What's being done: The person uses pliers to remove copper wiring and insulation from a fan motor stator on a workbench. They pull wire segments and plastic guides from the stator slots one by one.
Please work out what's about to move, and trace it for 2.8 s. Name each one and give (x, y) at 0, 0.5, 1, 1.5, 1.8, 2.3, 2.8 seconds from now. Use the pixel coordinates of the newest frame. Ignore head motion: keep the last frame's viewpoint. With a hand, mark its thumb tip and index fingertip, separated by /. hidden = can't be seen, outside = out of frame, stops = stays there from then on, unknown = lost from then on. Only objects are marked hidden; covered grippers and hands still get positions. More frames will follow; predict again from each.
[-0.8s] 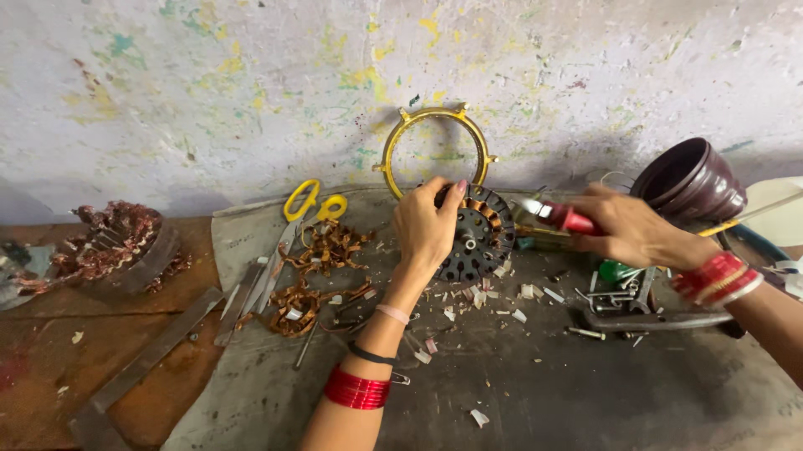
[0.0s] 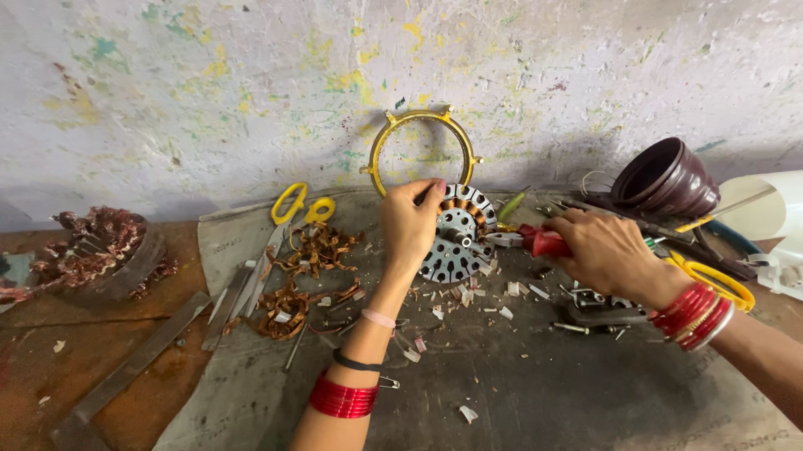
left hand: (443, 183)/(439, 178) (441, 183)/(439, 179) (441, 184)/(439, 179) (442, 184)/(438, 180) (443, 183)/(439, 178) (442, 183)/(438, 178) (538, 257)/(563, 189)
right hand: (548, 254)/(552, 225) (546, 251)/(550, 227) (547, 248)/(541, 225) (553, 252)/(545, 234) (551, 246)/(551, 234) (564, 258)/(560, 253) (570, 251)/(586, 249)

